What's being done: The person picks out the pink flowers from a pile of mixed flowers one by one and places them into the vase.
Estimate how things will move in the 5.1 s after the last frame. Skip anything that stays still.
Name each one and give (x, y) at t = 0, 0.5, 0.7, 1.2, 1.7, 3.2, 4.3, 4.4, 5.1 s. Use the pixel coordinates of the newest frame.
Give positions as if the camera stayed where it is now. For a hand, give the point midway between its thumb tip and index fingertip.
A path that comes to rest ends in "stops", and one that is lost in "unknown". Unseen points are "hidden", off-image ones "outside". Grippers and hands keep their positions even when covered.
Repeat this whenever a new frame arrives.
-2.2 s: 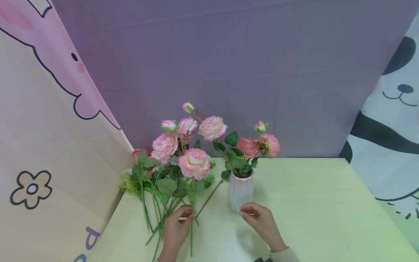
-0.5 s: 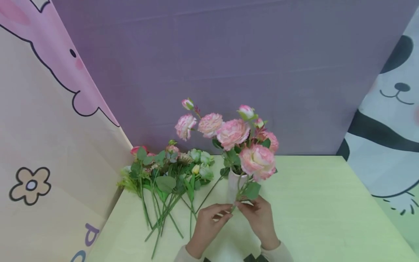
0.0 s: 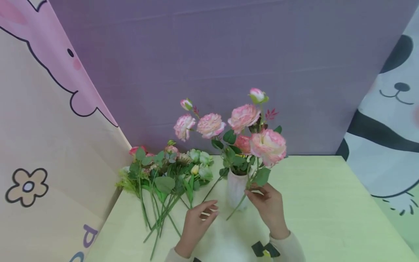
light pink peony stem with two blooms and a bud: (259, 147) (255, 130) (255, 124) (250, 110) (241, 101) (226, 94) (230, 107) (230, 108) (231, 118)
left hand: (220, 207) (206, 203) (203, 202) (200, 203) stops
right hand: (248, 188) (250, 175) (251, 169) (252, 154) (250, 143) (241, 135) (244, 146) (244, 147) (244, 154)

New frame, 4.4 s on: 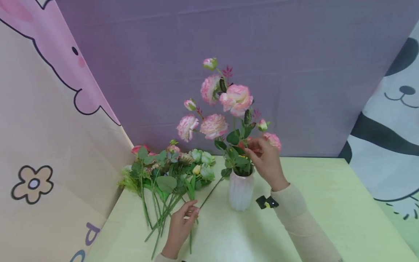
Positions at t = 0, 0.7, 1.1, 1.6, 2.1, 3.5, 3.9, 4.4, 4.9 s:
light pink peony stem with two blooms and a bud: (233, 108) (234, 119) (233, 126) (235, 132) (234, 134) (239, 140) stops
left hand: (199, 205) (199, 205) (199, 205) (199, 205) (200, 206) (196, 204) (194, 204) (180, 194) (157, 191)
right hand: (247, 148) (247, 155) (247, 163) (246, 166) (246, 170) (249, 170) (252, 172) (257, 175) (259, 186)

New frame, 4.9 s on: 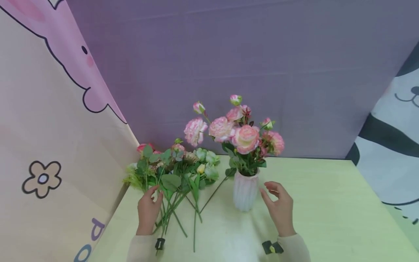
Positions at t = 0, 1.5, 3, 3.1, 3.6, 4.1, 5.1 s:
single coral-pink rose: (146, 157) (146, 155) (176, 150) (177, 150) (204, 160) (239, 163) (286, 171)
left hand: (162, 189) (156, 194) (201, 205) (203, 206) (216, 210) (231, 211) (245, 211)
right hand: (264, 187) (265, 199) (240, 206) (240, 207) (236, 207) (239, 207) (250, 205)

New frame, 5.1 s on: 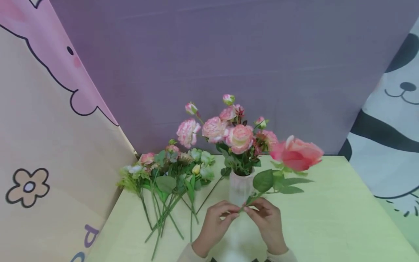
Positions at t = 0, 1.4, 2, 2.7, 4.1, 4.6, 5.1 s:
single coral-pink rose: (280, 170) (328, 127) (355, 107) (330, 107) (301, 130) (293, 128) (295, 139)
left hand: (241, 211) (202, 204) (196, 204) (196, 202) (193, 202) (194, 202) (174, 197)
right hand: (246, 205) (286, 161) (298, 143) (280, 146) (260, 159) (257, 162) (259, 164)

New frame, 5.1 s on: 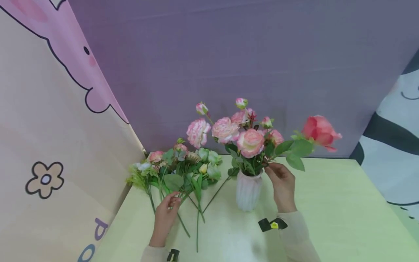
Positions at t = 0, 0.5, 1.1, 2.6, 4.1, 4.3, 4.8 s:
peach-pink peony stem with two blooms and a bud: (168, 159) (168, 159) (168, 159) (165, 155) (161, 167) (176, 176) (218, 185)
left hand: (181, 195) (165, 191) (161, 192) (163, 194) (147, 200) (156, 200) (186, 199)
right hand: (267, 166) (272, 180) (278, 195) (276, 208) (270, 212) (270, 213) (258, 212)

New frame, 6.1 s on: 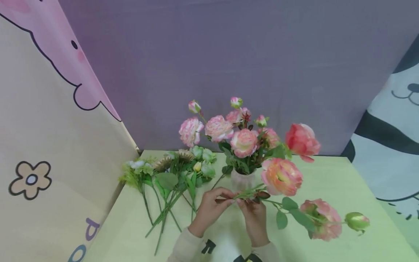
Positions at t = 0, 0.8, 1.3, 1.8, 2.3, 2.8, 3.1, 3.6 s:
peach-pink peony stem with two blooms and a bud: (288, 195) (311, 187) (348, 166) (377, 148) (343, 145) (317, 166) (307, 170) (293, 170)
left hand: (236, 198) (236, 197) (234, 179) (243, 170) (247, 169) stops
right hand: (239, 195) (255, 188) (277, 169) (293, 150) (276, 150) (261, 162) (256, 166) (253, 168)

